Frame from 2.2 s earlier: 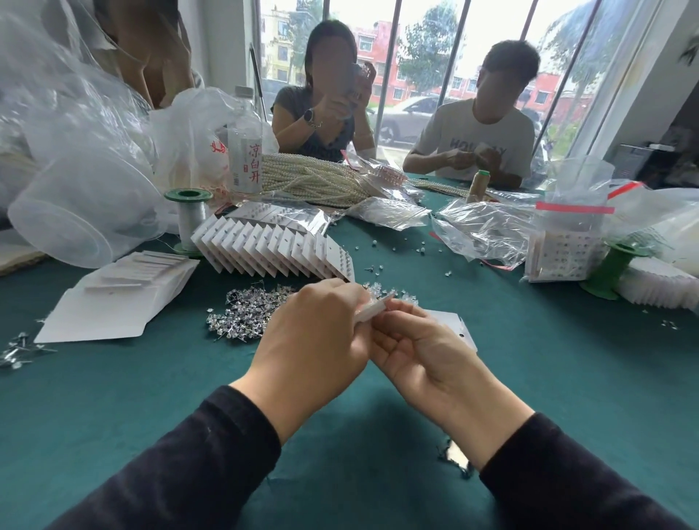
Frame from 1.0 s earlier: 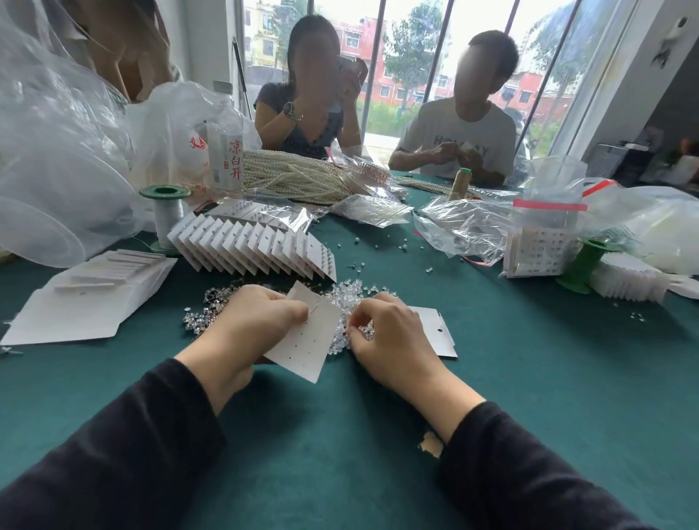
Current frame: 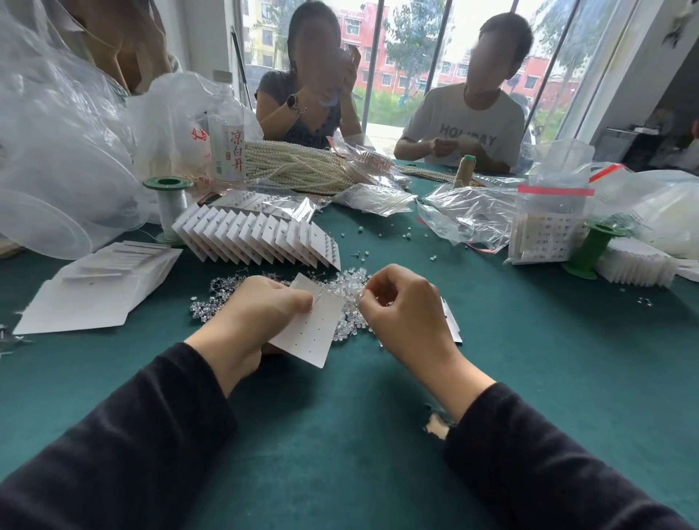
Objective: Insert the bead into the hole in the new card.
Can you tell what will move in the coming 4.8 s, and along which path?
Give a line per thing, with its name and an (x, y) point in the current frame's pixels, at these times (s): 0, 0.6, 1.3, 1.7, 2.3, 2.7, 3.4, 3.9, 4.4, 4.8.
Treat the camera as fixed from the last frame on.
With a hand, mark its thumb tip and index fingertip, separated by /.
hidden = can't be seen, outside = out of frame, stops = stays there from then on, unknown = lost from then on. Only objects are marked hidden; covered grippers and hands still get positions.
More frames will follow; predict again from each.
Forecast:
white perforated earring card: (308, 320) (313, 320) (318, 327) (319, 335) (320, 340) (317, 339) (315, 342) (316, 336) (334, 313) (389, 284)
left hand: (312, 305)/(311, 312) (317, 305)/(319, 307) (323, 305)/(328, 316) (325, 311)/(327, 324) (324, 311)/(318, 331) (325, 310)/(322, 330) (323, 310)/(325, 323) (326, 307)/(328, 323) (339, 264)/(347, 303) (306, 314)/(293, 281)
right hand: (363, 293)/(363, 298) (359, 295)/(353, 293) (335, 303)/(334, 301) (332, 310)/(338, 314) (330, 321)/(336, 326) (330, 316)/(332, 322) (329, 316)/(326, 320) (332, 310)/(332, 317) (351, 292)/(345, 296) (372, 284)/(374, 272)

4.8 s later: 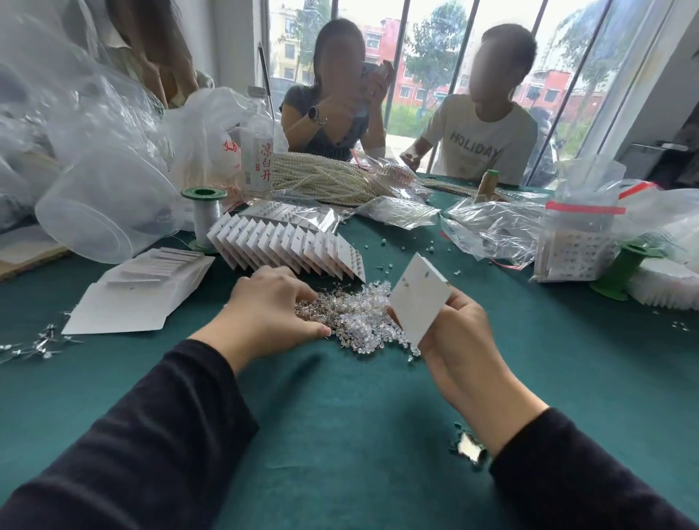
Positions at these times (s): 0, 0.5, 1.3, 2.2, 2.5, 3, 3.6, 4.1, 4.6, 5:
white perforated earring card: (418, 298) (412, 307) (405, 315) (399, 314) (394, 314) (391, 313) (372, 316) (328, 294) (346, 313) (357, 326)
left hand: (334, 326)/(321, 292) (334, 299)/(324, 302) (372, 289)/(380, 278) (382, 301)/(386, 296) (379, 299)/(381, 298) (381, 300)/(382, 302) (379, 307)/(381, 323) (324, 281)/(328, 283) (341, 307)/(345, 307) (352, 319)/(358, 318)
right hand: (401, 298)/(405, 287) (393, 306)/(390, 291) (392, 296)/(391, 286) (382, 305)/(374, 292) (379, 310)/(374, 297) (379, 311)/(368, 302) (381, 306)/(376, 307) (388, 321)/(383, 321) (401, 311)/(398, 309) (378, 304)/(377, 306)

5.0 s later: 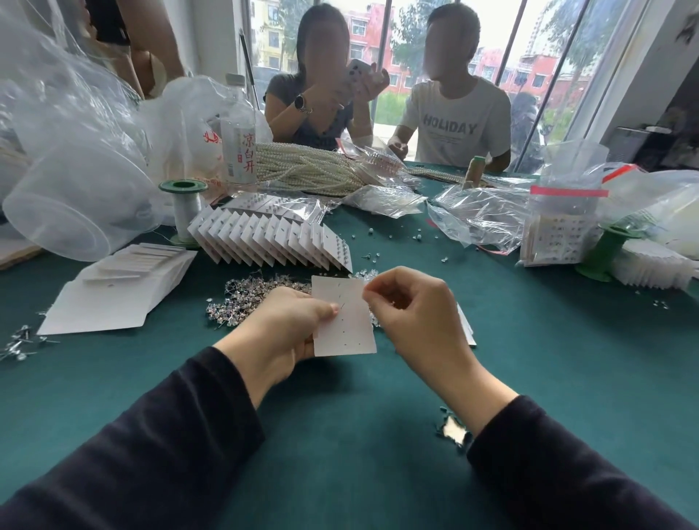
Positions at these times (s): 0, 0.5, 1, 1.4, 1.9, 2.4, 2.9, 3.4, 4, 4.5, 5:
white perforated earring card: (343, 316) (340, 326) (340, 328) (338, 329) (343, 321) (382, 292) (387, 294) (375, 298) (379, 296) (380, 296) (370, 281)
left hand: (338, 309)/(344, 308) (340, 319)/(349, 327) (345, 319)/(353, 324) (344, 320)/(341, 325) (354, 309)/(355, 317) (304, 301)/(298, 301) (349, 265)/(342, 292) (360, 287)/(364, 290) (397, 306)/(380, 295) (360, 309)/(372, 302) (360, 285)/(360, 314)
right hand: (363, 293)/(362, 295) (347, 312)/(342, 315) (349, 312)/(345, 315) (350, 314)/(349, 321) (354, 308)/(350, 311) (382, 282)/(378, 285) (371, 291)/(364, 272) (361, 298)/(353, 282) (368, 298)/(360, 285) (354, 309)/(358, 305) (366, 292)/(365, 291)

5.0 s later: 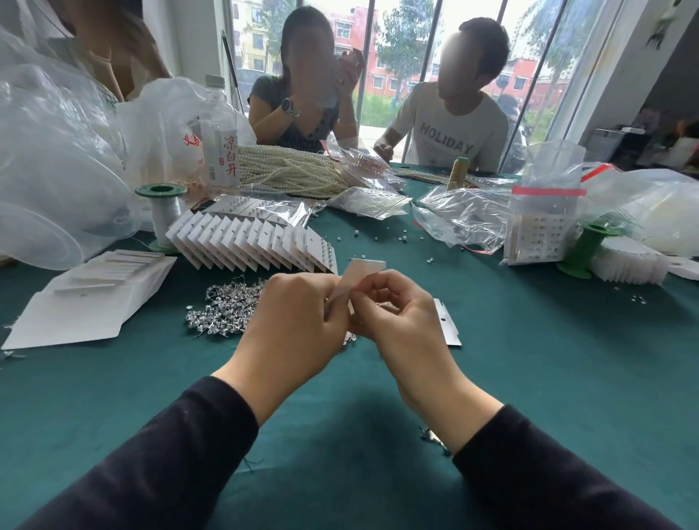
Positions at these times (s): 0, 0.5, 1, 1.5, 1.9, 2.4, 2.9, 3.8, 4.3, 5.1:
white perforated earring card: (354, 284) (307, 281) (318, 300) (324, 309) (326, 311) (325, 320) (326, 326) stops
left hand: (343, 289)/(344, 318) (299, 282)/(305, 285) (311, 307)/(311, 304) (316, 316)/(319, 311) (318, 321)/(318, 313) (328, 324)/(337, 328) (330, 325)/(337, 328) (325, 326)/(342, 328) (325, 326)/(340, 333) (331, 326)/(344, 332)
right hand: (350, 296)/(349, 295) (359, 315)/(351, 306) (361, 296)/(357, 299) (362, 297)/(359, 295) (371, 297)/(360, 296) (333, 319)/(325, 317) (330, 323)/(326, 323) (333, 324)/(330, 328) stops

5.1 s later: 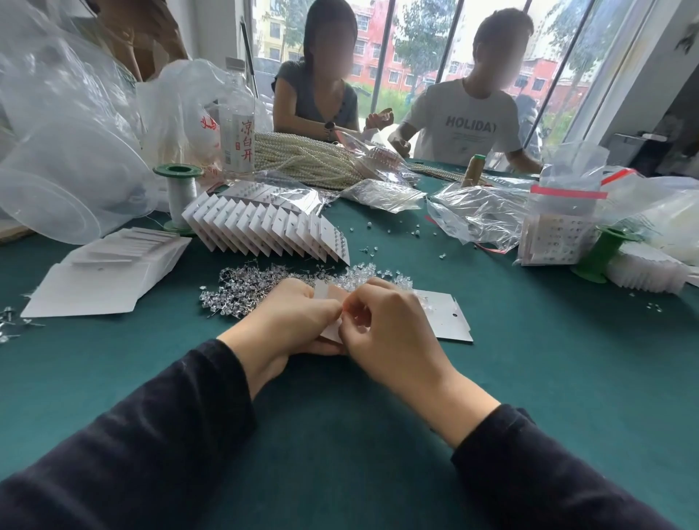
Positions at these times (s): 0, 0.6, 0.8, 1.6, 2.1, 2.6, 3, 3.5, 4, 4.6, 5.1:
white perforated earring card: (336, 313) (366, 279) (389, 263) (380, 282) (357, 295) (350, 304) (365, 287) (307, 269) (316, 300) (332, 322) (334, 327)
left hand: (343, 314)/(357, 320) (328, 249)/(331, 280) (298, 287)/(291, 273) (313, 264)/(305, 276) (355, 261)/(354, 265) (355, 268)/(354, 269) (395, 305)/(372, 277) (306, 242)/(314, 249) (317, 279)/(314, 285) (334, 304)/(330, 307) (338, 307)/(333, 309)
right hand: (345, 313)/(345, 320) (375, 274)/(372, 276) (392, 262)/(390, 268) (377, 279)/(358, 270) (352, 294)/(332, 273) (351, 298)/(329, 284) (361, 292)/(346, 280) (383, 309)/(381, 307) (360, 317)/(359, 320) (375, 285)/(371, 289) (349, 296)/(344, 300)

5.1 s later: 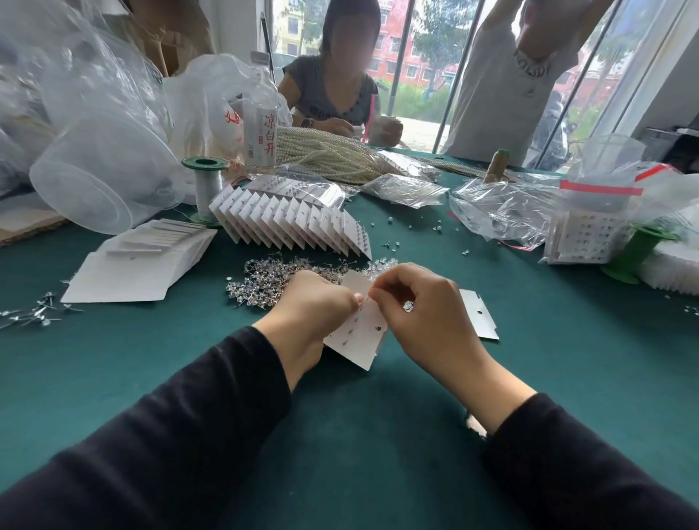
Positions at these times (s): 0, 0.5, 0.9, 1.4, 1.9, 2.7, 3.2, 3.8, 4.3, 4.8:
white perforated earring card: (357, 321) (355, 326) (353, 326) (352, 324) (414, 280) (414, 281) (408, 282) stops
left hand: (362, 301)/(356, 303) (357, 306)/(359, 308) (356, 305)/(358, 310) (362, 296)/(359, 300) (329, 283)/(325, 288) (374, 255)/(368, 266) stops
right hand: (373, 290)/(369, 294) (366, 300)/(372, 308) (370, 304)/(370, 305) (374, 295)/(369, 301) (390, 288)/(387, 263) (398, 274)/(372, 258) (390, 277)/(361, 265) (391, 277)/(363, 260) (389, 280)/(366, 267) (388, 276)/(366, 265)

